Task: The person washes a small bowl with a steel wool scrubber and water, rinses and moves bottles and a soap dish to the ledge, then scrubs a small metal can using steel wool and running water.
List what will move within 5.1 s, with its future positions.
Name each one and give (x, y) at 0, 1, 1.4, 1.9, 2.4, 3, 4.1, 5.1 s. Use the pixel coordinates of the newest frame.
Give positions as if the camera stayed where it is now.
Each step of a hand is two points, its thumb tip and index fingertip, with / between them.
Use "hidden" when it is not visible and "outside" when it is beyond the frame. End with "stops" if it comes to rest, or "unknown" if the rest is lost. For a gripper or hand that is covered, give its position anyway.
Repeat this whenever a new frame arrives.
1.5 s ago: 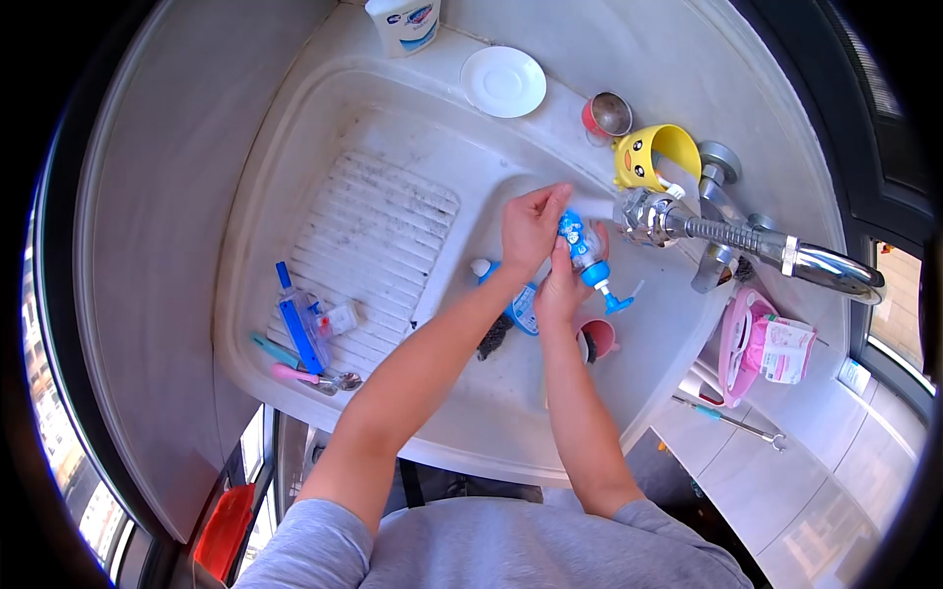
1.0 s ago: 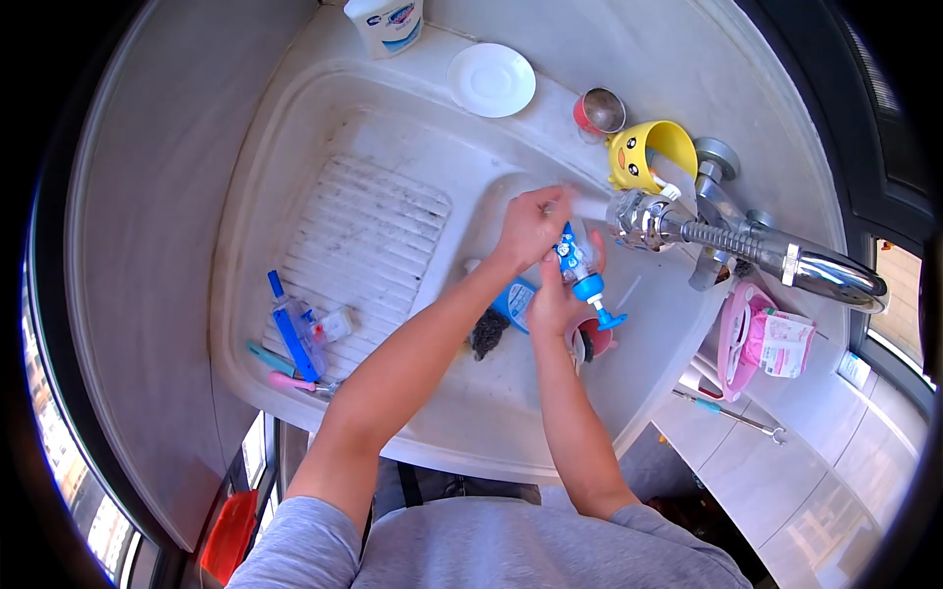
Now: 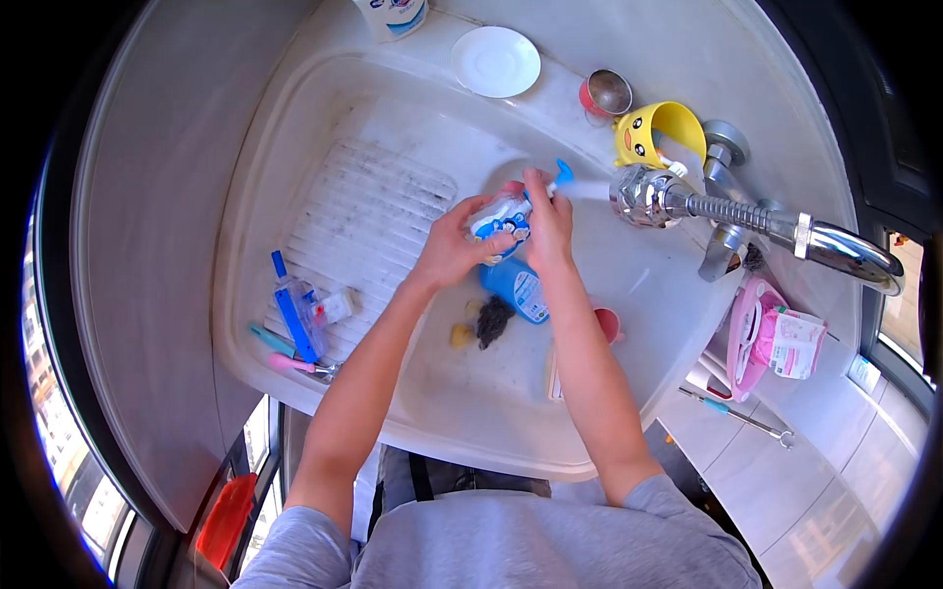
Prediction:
clear pump bottle with blue top: (508, 218) (532, 221) (450, 227) (362, 208) (306, 24) (331, 1) stops
blue detergent bottle: (517, 287) (517, 287) (517, 287) (517, 287) (517, 287) (517, 287) (506, 246) (223, 48)
left hand: (502, 229)/(483, 199) (538, 263)/(524, 192) (472, 238)/(453, 180) (414, 225)/(365, 179) (345, 32)/(296, 27) (353, 50)/(312, 23) (522, 274)/(487, 232) (249, 41)/(193, 56)
right hand: (534, 173)/(529, 172) (578, 203)/(534, 185) (515, 178)/(513, 153) (580, 173)/(580, 161) (590, 196)/(589, 171) (604, 197)/(601, 172) (497, 272)/(532, 222) (552, 266)/(549, 246)

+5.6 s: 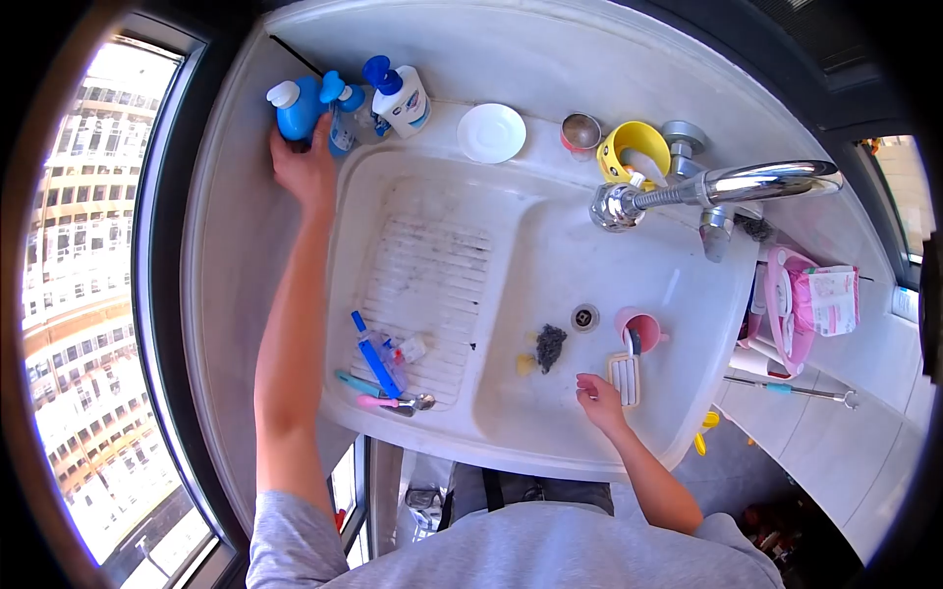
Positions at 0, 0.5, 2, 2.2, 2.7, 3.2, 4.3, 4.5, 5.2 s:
white saucer: (491, 133) (491, 133) (455, 277) (458, 272) stops
beige soap dish with rollers: (625, 380) (625, 380) (539, 293) (539, 300) (555, 364) (564, 369) (452, 122) (451, 120) (467, 118)
left hand: (329, 111)/(292, 118) (332, 141)/(318, 142) (437, 284)/(432, 296) (442, 285)/(435, 295) (497, 143)/(458, 104) (522, 242)/(548, 209) (450, 272)/(456, 259) (445, 276)/(453, 266) (471, 270)/(478, 260)
right hand: (580, 392)/(578, 377) (570, 387)/(568, 373) (541, 326)/(563, 262) (541, 333)/(564, 271) (555, 392)/(581, 339) (563, 397)/(592, 345) (469, 155)/(464, 92) (471, 143)/(456, 89) (520, 189)/(540, 153)

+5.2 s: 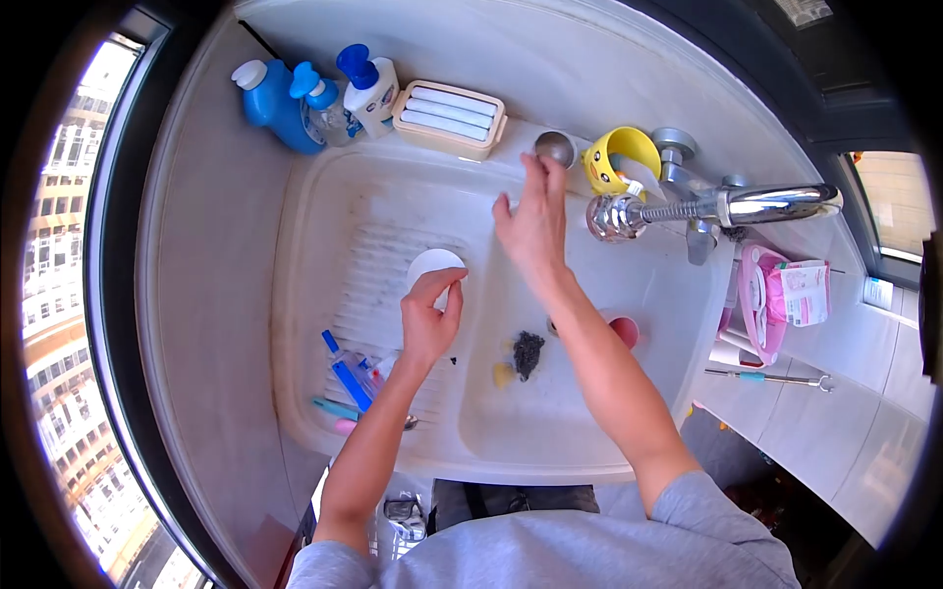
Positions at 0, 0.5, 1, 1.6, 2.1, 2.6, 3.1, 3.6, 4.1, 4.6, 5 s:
small red metal cup: (554, 150) (558, 243) (550, 252) (540, 217) (540, 236) (536, 235) (532, 235) (536, 236) (546, 229) (522, 237) (504, 297)
left hand: (453, 283)/(461, 272) (543, 220)/(558, 235) (546, 227)/(551, 239) (554, 216)/(534, 213) (528, 209)/(538, 233) (557, 227)/(551, 238) (533, 201)/(542, 237) (532, 201)/(549, 218) (565, 219)/(548, 224) (530, 215)/(525, 217) (485, 264)/(497, 270)
right hand: (506, 196)/(530, 157) (542, 284)/(544, 261) (540, 294)/(537, 255) (567, 233)/(563, 229) (545, 258)/(548, 240) (553, 223)/(543, 238) (555, 239)/(554, 223) (563, 223)/(561, 217) (556, 229)/(558, 221) (627, 263)/(628, 251) (667, 251)/(665, 243)

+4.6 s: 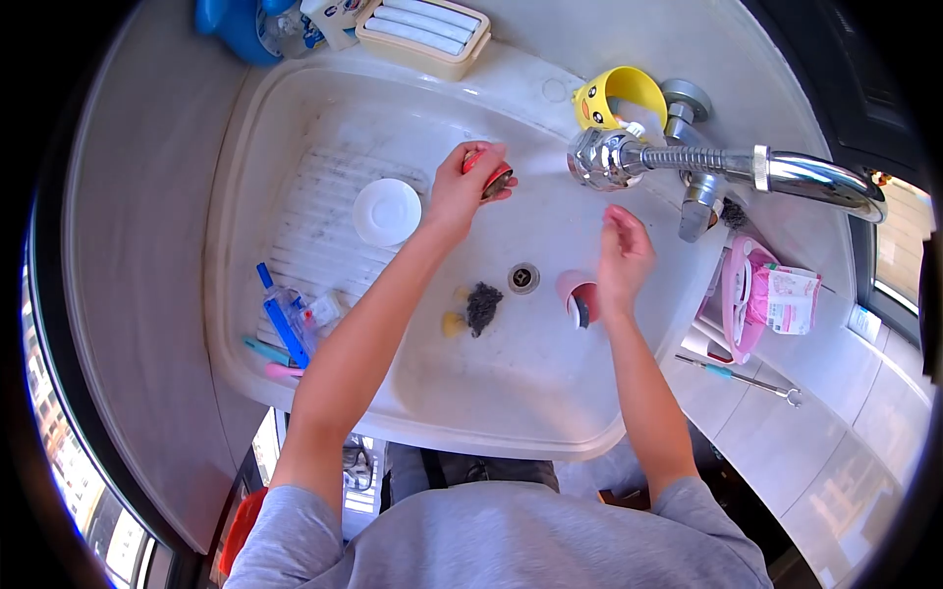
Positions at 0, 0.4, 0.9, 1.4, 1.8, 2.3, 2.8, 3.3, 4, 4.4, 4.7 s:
small red metal cup: (489, 174) (453, 239) (472, 280) (491, 273) (471, 271) (460, 269) (470, 274) (497, 261) (477, 266) stops
large steel wool scrubber: (732, 212) (732, 212) (724, 207) (513, 299) (484, 297) (488, 292) (479, 296) (512, 314) (490, 281) (512, 297) (558, 294)
left hand: (502, 149)/(497, 152) (440, 199)/(454, 207) (460, 241)/(486, 254) (481, 228)/(488, 234) (477, 243)/(465, 241) (443, 245)/(468, 244) (462, 238)/(464, 242) (496, 230)/(505, 229) (469, 238)/(472, 263) (490, 220)/(500, 247) (477, 217)/(503, 247)
right hand: (608, 223)/(611, 210) (655, 220)/(655, 211) (717, 209)/(732, 198) (502, 299)/(500, 277) (465, 296)/(458, 290) (477, 300)/(469, 281) (485, 300)/(475, 279) (511, 268)/(501, 266) (485, 298)/(476, 283) (508, 287)/(484, 275) (561, 298)/(523, 273)

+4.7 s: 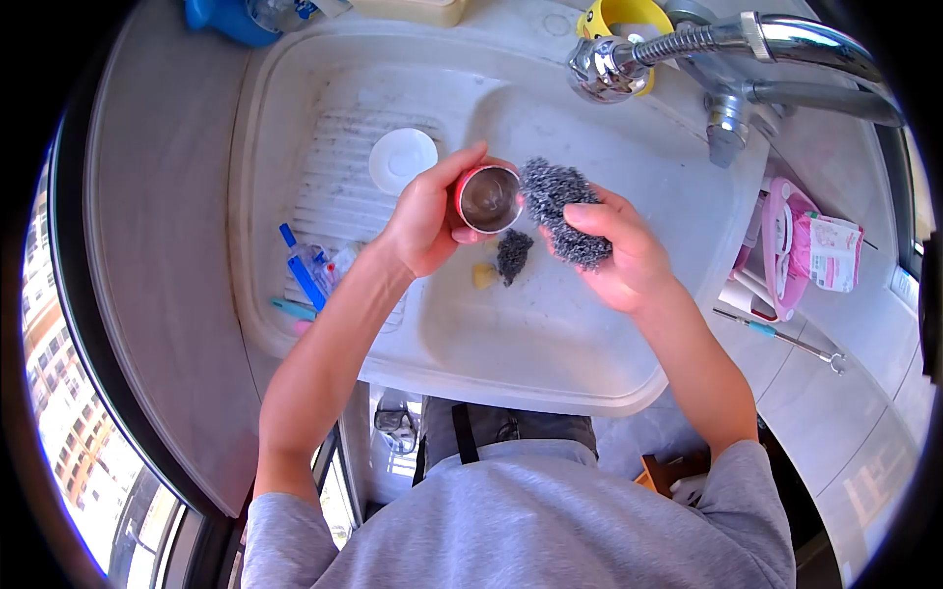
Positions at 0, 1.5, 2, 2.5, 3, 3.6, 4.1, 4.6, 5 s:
small red metal cup: (488, 199) (508, 194) (503, 212) (519, 186) (516, 182) (440, 238) (450, 224) (474, 219) (475, 224)
large steel wool scrubber: (564, 212) (538, 218) (529, 240) (548, 226) (555, 215) (605, 218) (575, 189) (556, 198) (589, 163)
left hand: (478, 144)/(511, 174) (502, 173)/(510, 172) (501, 176)/(510, 207) (500, 156)/(519, 162) (500, 154)/(511, 167) (433, 176)/(469, 227) (427, 158)/(482, 212) (446, 167)/(499, 205) (448, 174)/(500, 198)
right hand: (570, 218)/(529, 196) (498, 227)/(495, 219) (505, 244)/(505, 225) (508, 225)/(509, 218) (509, 213)/(509, 205) (578, 235)/(569, 187) (566, 184)/(555, 163) (549, 216)/(541, 168) (573, 177)/(583, 153)

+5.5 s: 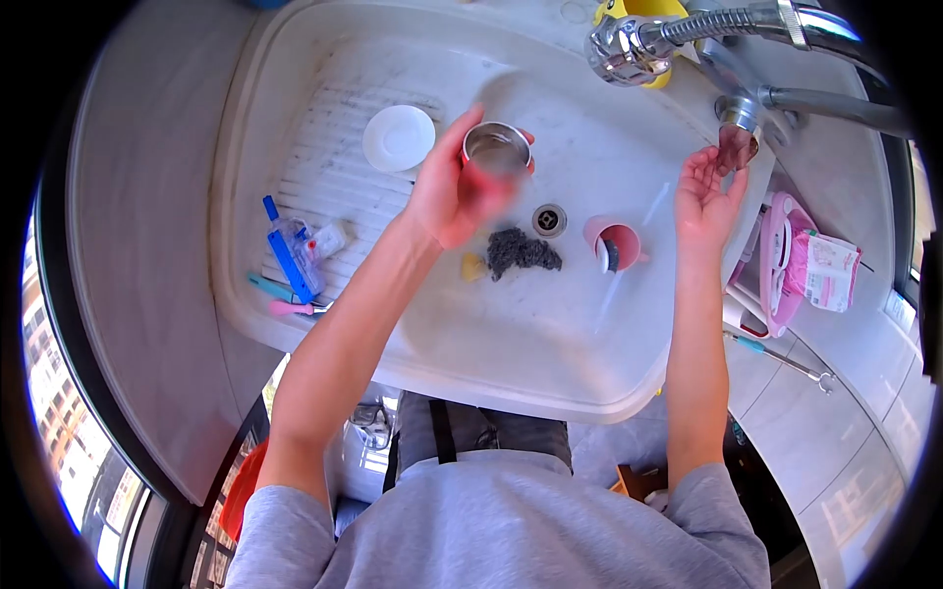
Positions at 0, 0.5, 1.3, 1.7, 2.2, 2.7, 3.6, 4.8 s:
small red metal cup: (495, 156) (561, 100) (550, 91) (552, 94) (543, 98) (532, 105) (543, 83) (558, 171)
chrome flexible faucet spray head: (629, 50) (629, 50) (629, 50) (629, 50) (629, 50) (629, 50) (629, 50) (631, 152)
left hand: (474, 107)/(524, 141) (559, 51)/(588, 89) (556, 36)/(558, 75) (550, 47)/(560, 83) (535, 54)/(548, 89) (514, 51)/(535, 95) (533, 33)/(548, 68) (582, 128)/(592, 148)
right hand: (744, 169)/(720, 150) (652, 133)/(645, 123) (566, 85)/(565, 77) (564, 79)/(568, 72) (562, 75)/(558, 79) (548, 85)/(554, 81) (583, 82)/(576, 86) (641, 149)/(626, 129)

